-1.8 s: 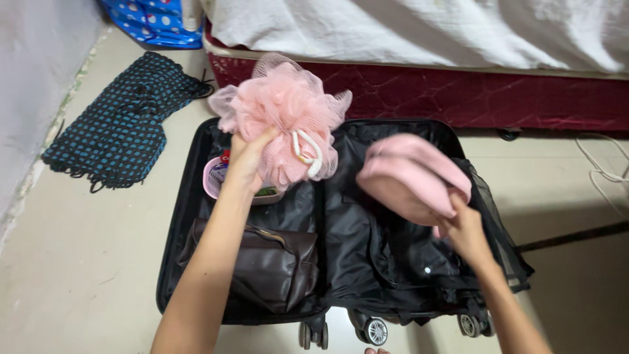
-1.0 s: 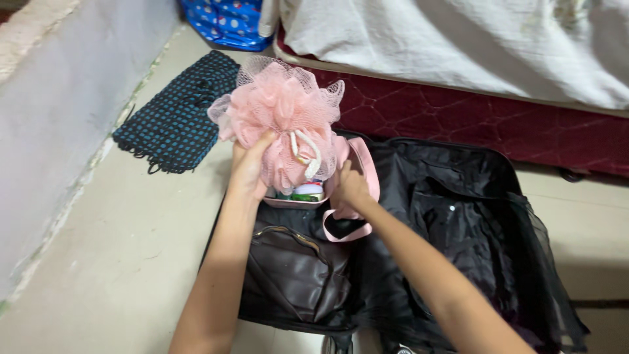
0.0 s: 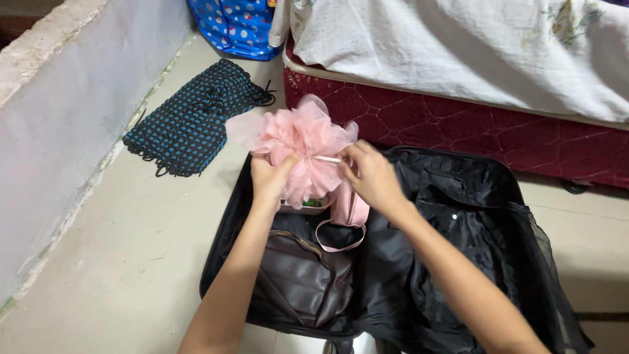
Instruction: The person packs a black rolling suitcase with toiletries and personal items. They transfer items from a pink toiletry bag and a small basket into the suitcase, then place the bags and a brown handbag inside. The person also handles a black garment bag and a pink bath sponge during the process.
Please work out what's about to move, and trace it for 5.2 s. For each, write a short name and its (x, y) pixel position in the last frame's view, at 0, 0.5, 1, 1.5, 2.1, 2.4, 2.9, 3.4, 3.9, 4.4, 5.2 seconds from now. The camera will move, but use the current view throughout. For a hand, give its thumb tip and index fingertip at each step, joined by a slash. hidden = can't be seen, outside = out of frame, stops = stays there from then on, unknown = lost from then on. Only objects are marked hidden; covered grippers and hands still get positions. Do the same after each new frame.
pink mesh bath sponge: (298, 148) (254, 101) (274, 126) (277, 142) (272, 146) (270, 145) (284, 148) stops
small pink basket of toiletries: (307, 202) (307, 202) (307, 202) (307, 202) (298, 185) (296, 187) (296, 181) (295, 181) (301, 184) (320, 192) (320, 192)
left hand: (299, 156)/(284, 139) (257, 112)/(224, 90) (271, 132)/(262, 120) (273, 162)/(264, 159) (297, 155)/(299, 145) (277, 152)/(280, 147) (260, 182)/(259, 177) (257, 225)/(260, 213) (299, 199)/(304, 188) (390, 227)/(401, 215) (387, 252)/(395, 243)
right hand: (342, 163)/(345, 159) (324, 79)/(322, 85) (307, 130)/(301, 131) (302, 157)/(297, 155) (303, 148)/(305, 142) (307, 148)/(304, 140) (319, 155)/(309, 135) (327, 193)/(314, 177) (381, 209)/(374, 188) (449, 253)/(454, 229) (483, 318)/(504, 300)

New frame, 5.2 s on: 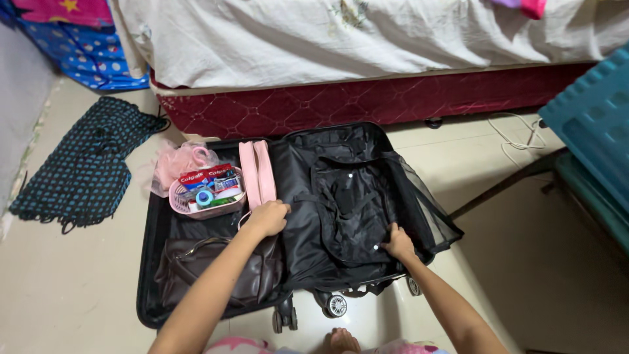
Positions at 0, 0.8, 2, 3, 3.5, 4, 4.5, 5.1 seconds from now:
black mesh garment bag: (356, 211) (356, 211) (343, 189) (360, 204) (404, 235) (403, 220) (396, 222) (391, 202)
black suitcase divider flap: (428, 205) (433, 180) (317, 165) stops
left hand: (282, 221)/(288, 212) (324, 213)/(319, 206) (377, 220)/(379, 209) (409, 197)/(410, 196) (444, 173)/(446, 172) (453, 144)/(452, 147) (428, 158)/(427, 155) (392, 141)/(399, 134)
right hand: (378, 243)/(389, 224) (414, 202)/(412, 194) (395, 200)/(396, 208) (431, 220)/(431, 219) (461, 177)/(469, 187) (468, 144)/(483, 171) (453, 151)/(465, 173) (456, 152)/(471, 171)

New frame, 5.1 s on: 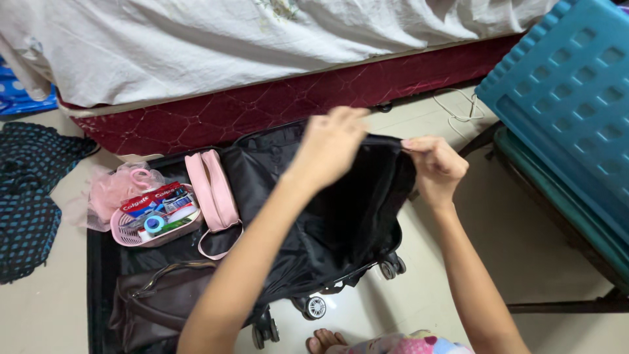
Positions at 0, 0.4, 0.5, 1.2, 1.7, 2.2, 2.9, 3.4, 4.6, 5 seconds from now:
black mesh garment bag: (356, 202) (353, 204) (348, 192) (350, 201) (332, 204) (333, 184) (380, 224) (381, 230) (368, 208) (370, 214)
left hand: (347, 143)/(354, 135) (371, 139)/(370, 138) (350, 116)/(351, 117) (337, 115)/(335, 112) (381, 155)/(384, 146) (284, 105)/(288, 97) (395, 175)/(390, 164) (400, 185)/(385, 157) (369, 190)/(374, 171) (388, 184)/(383, 172)
right hand: (410, 146)/(427, 164) (398, 146)/(407, 159) (399, 147)/(405, 162) (401, 154)/(417, 173) (409, 151)/(437, 169) (431, 164)/(437, 178) (404, 159)/(423, 165) (405, 161)/(423, 163) (404, 164)/(419, 165) (402, 186)/(405, 168)

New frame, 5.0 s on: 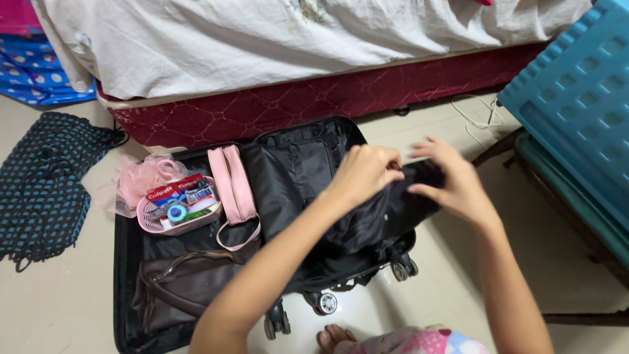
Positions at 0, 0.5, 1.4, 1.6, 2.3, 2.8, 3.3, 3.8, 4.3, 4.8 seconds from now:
pink toiletry washbag: (232, 184) (232, 184) (232, 184) (232, 184) (232, 184) (232, 184) (232, 184) (224, 182) (251, 166) (329, 220)
black mesh garment bag: (383, 208) (402, 183) (491, 171) (489, 162) (347, 192) (356, 178) stops
black suitcase divider flap: (295, 182) (295, 182) (308, 192) (304, 194) (289, 195) (297, 194) (289, 200) (308, 212) (278, 246) (278, 246)
left hand: (402, 180)/(397, 168) (324, 188)/(319, 169) (357, 242)/(344, 229) (345, 240)/(333, 228) (286, 207)/(290, 199) (354, 219)/(342, 208) (362, 203)/(347, 189) (237, 193)/(216, 186) (238, 188)/(239, 172) (294, 192)/(299, 181)
right hand: (416, 183)/(419, 165) (447, 132)/(446, 128) (574, 125)/(572, 124) (571, 122)/(567, 122) (372, 246)/(363, 237) (345, 243)/(346, 233) (335, 272)/(328, 268) (370, 252)/(375, 239) (335, 202)/(322, 196) (368, 157)/(325, 152)

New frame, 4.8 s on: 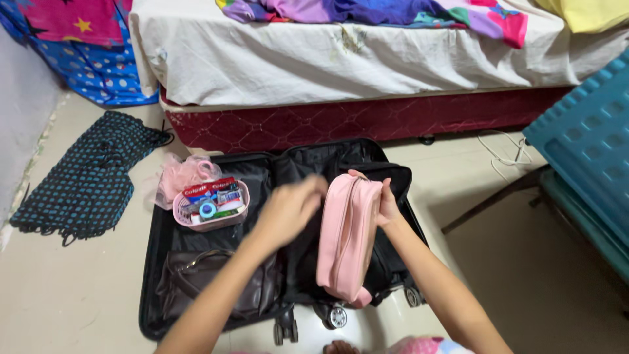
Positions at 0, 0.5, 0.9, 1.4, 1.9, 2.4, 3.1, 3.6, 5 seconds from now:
pink mesh bath sponge: (185, 178) (185, 178) (185, 178) (185, 178) (185, 178) (185, 178) (184, 175) (268, 115) hidden
pink toiletry washbag: (348, 236) (346, 245) (343, 240) (327, 230) (323, 211) (328, 204) (331, 230) (388, 226) outside
small pink basket of toiletries: (211, 205) (211, 205) (211, 205) (211, 205) (211, 205) (211, 205) (204, 208) (254, 153) (531, 267)
left hand: (321, 204)/(326, 195) (351, 205)/(355, 199) (345, 186)/(343, 181) (323, 215)/(323, 211) (294, 232)/(295, 228) (173, 227)/(161, 223) (172, 215)/(177, 208) (212, 149)/(221, 144) (495, 244)/(499, 241)
right hand: (391, 179)/(350, 171) (382, 191)/(352, 192) (378, 188)/(364, 196) (368, 193)/(363, 181) (351, 193)/(349, 186) (351, 194)/(352, 190) (353, 226)/(348, 218) (421, 237)/(423, 231) outside

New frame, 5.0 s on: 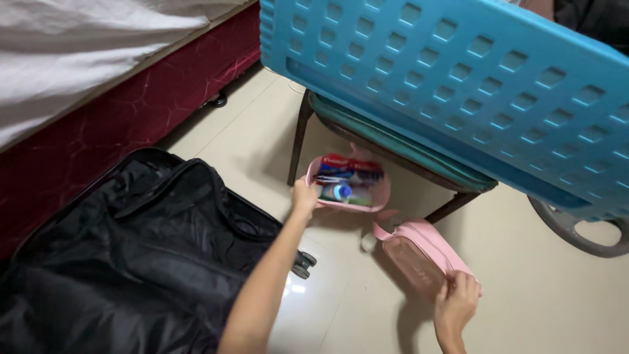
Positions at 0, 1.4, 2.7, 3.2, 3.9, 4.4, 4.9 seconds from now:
pink toiletry washbag: (428, 261) (417, 253) outside outside outside hidden hidden
small pink basket of toiletries: (348, 184) (326, 206) stops
left hand: (314, 182)/(316, 176) (273, 228)/(277, 219) outside unknown
right hand: (446, 279)/(447, 273) (438, 256)/(446, 254) (13, 254)/outside outside outside outside outside

